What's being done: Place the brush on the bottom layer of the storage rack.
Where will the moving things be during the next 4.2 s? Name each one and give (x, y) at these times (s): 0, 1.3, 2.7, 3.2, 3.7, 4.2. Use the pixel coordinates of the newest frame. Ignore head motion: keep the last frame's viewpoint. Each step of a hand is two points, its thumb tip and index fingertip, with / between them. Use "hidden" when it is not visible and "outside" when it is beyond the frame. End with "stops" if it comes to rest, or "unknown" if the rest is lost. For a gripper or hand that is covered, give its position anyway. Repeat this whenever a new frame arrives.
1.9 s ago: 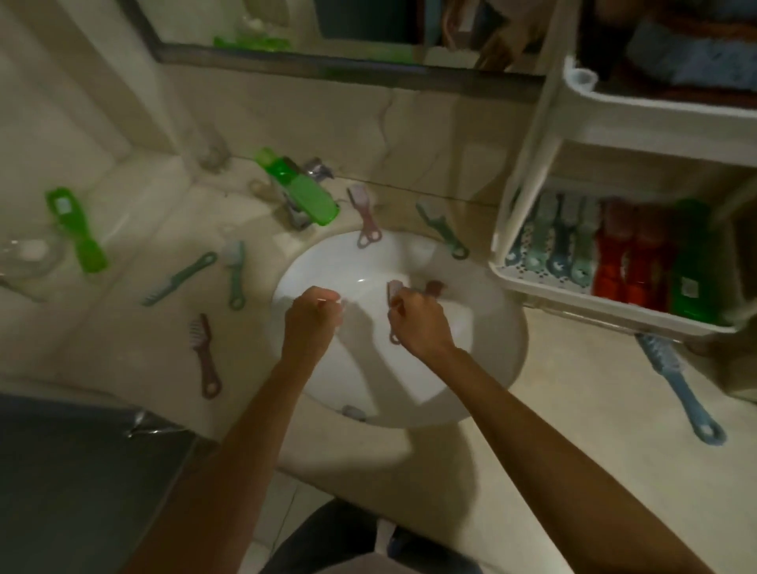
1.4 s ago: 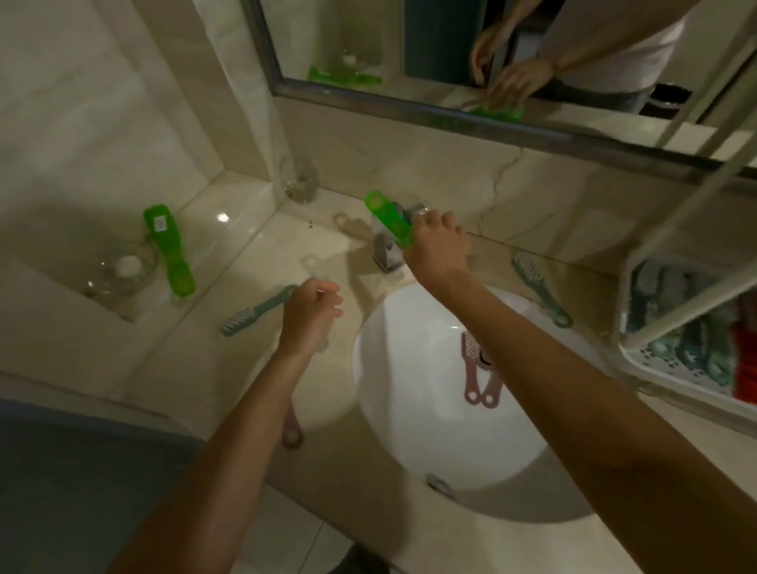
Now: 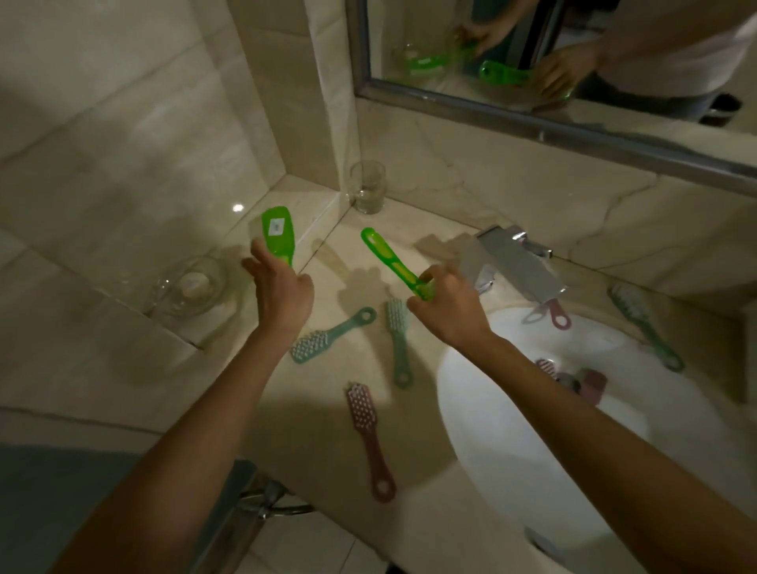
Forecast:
bright green brush: (408, 275) outside outside outside outside outside
bright green brush: (279, 246) outside outside outside outside outside
left hand: (295, 278)/(262, 242) outside outside outside outside outside
right hand: (409, 292)/(419, 275) outside outside outside outside outside

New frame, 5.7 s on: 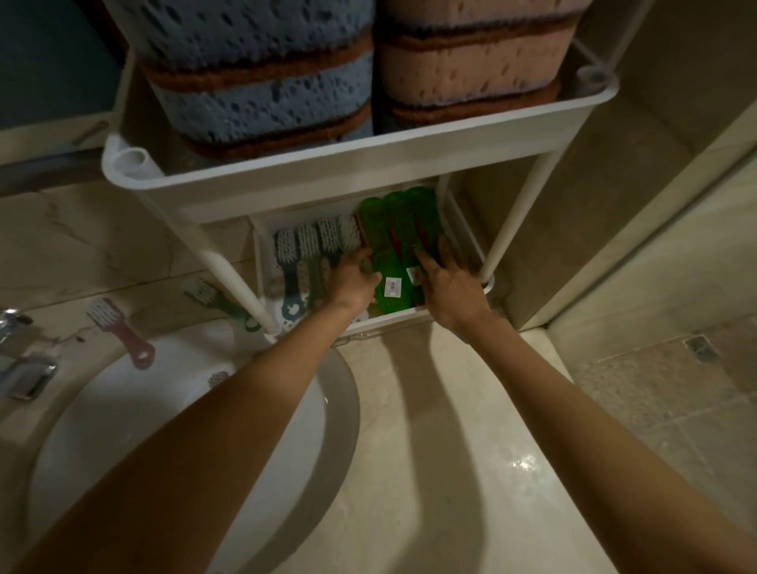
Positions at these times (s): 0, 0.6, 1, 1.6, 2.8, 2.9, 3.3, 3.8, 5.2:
blue brush: hidden (483, 346) (475, 377) (186, 492) (198, 451) (264, 420) (379, 356) (356, 298) (360, 263)
pink brush: hidden hidden outside outside (117, 451) (193, 399) (333, 342) (313, 314) (338, 258)
left hand: (378, 270)/(376, 247) (373, 300)/(374, 272) (345, 397)/(354, 374) (103, 557)/(113, 534) (112, 491)/(110, 485) (198, 433)/(187, 407) (342, 369)/(330, 330) (338, 329)/(340, 332) (357, 276)/(337, 273)
right hand: (421, 276)/(414, 238) (479, 351)/(494, 335) (478, 379)/(492, 376) (206, 510)/(220, 493) (239, 452)/(243, 464) (289, 428)/(298, 429) (391, 347)/(384, 340) (366, 282)/(377, 271) (373, 290)/(381, 253)

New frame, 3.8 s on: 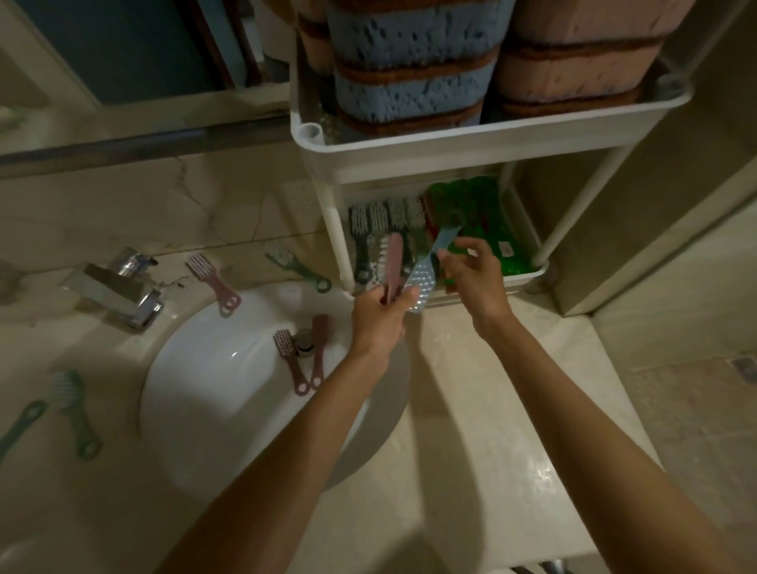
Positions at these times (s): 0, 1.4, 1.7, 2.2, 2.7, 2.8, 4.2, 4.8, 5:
blue brush: (433, 263) (426, 240) (426, 239) (421, 229) stops
pink brush: (392, 275) (406, 234) (404, 232) (418, 242) (423, 221) (404, 227) stops
left hand: (413, 288)/(411, 293) (422, 250)/(402, 248) (418, 247)/(407, 251) (420, 248)/(410, 254) (415, 239)/(400, 237) (411, 245)/(404, 241) (392, 252)/(398, 247) (394, 250)/(397, 235) (389, 242)/(395, 247)
right hand: (439, 251)/(447, 244) (436, 264)/(445, 232) (438, 261)/(447, 234) (445, 238)/(438, 226) (432, 239)/(428, 246) (423, 248)/(416, 252) (428, 264)/(416, 230) (425, 265)/(410, 235) (423, 267)/(411, 235)

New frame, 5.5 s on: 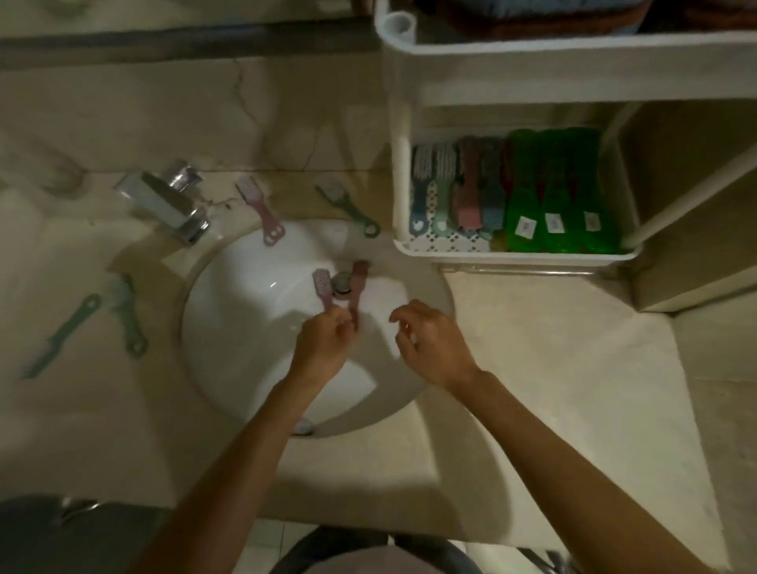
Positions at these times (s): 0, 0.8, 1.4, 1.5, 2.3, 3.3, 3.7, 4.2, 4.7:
pink brush: (324, 292) (324, 297) (313, 306) (315, 307) (365, 306) (440, 224) (414, 256) (420, 253) (450, 265)
pink brush: (357, 290) (342, 292) (346, 300) (349, 300) (390, 336) (499, 202) (445, 188) stops
left hand: (346, 321)/(354, 325) (335, 311)/(319, 308) (320, 321)/(296, 309) (318, 322)/(301, 309) (359, 325)/(350, 319) (433, 240)/(442, 263) (391, 272)/(391, 278) (388, 277)/(388, 281) (428, 275)/(428, 273)
right hand: (401, 324)/(391, 319) (351, 303)/(359, 306) (360, 312)/(361, 318) (363, 311)/(364, 319) (425, 327)/(408, 327) (500, 210)/(500, 212) (451, 169)/(469, 172) (463, 174)/(468, 170) (474, 280)/(481, 274)

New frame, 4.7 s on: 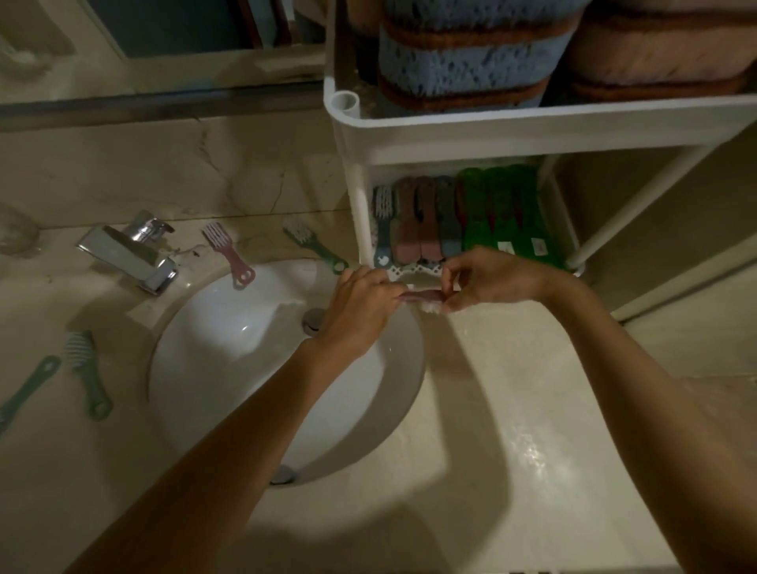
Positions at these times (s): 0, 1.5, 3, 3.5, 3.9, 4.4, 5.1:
pink brush: (416, 296) (387, 218) stops
pale green brush: (21, 394) (21, 394) (21, 394) (21, 394) (35, 393) (52, 392) (228, 345)
pale green brush: (89, 374) (89, 374) (89, 374) (89, 374) (82, 370) (95, 369) (249, 369)
left hand: (396, 308)/(396, 306) (387, 305)/(399, 291) (304, 368)/(303, 371) (79, 460)/(76, 444) (0, 431)/outside (18, 419)/(20, 405) (209, 377)/(209, 359)
right hand: (438, 310)/(444, 304) (444, 222)/(445, 226) (373, 349)/(360, 326) (167, 438)/(153, 418) (61, 406)/(74, 377) (93, 389)/(96, 359) (260, 364)/(263, 368)

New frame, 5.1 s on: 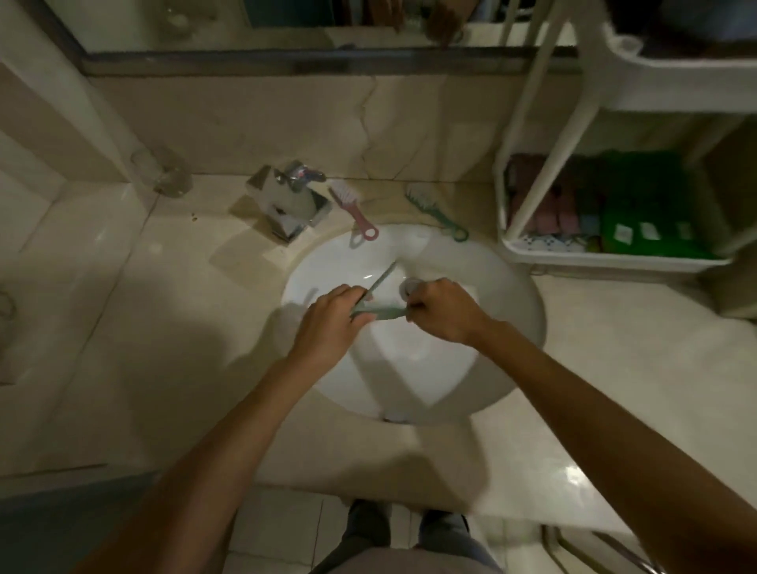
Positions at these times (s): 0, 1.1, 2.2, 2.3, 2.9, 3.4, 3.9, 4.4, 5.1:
pale green brush: (370, 289) (588, 219) (637, 235) (650, 232) (590, 185) (585, 191) (577, 185) (573, 190) (573, 190)
pale green brush: (390, 312) (657, 225) (640, 179) (640, 179) (640, 179) (640, 179) (613, 183) (596, 190) (596, 190)
left hand: (369, 310)/(366, 295) (595, 234)/(586, 225) (612, 237)/(616, 238) (620, 231)/(628, 227) (546, 241)/(556, 196) (561, 225)/(565, 201) (574, 226)/(567, 206) (580, 223)/(576, 184) (367, 246)/(367, 262)
right hand: (412, 306)/(408, 312) (661, 242)/(649, 253) (668, 212)/(678, 247) (686, 223)/(698, 250) (593, 203)/(602, 216) (633, 208)/(613, 216) (597, 228)/(594, 201) (606, 226)/(601, 201) (438, 259)/(442, 274)

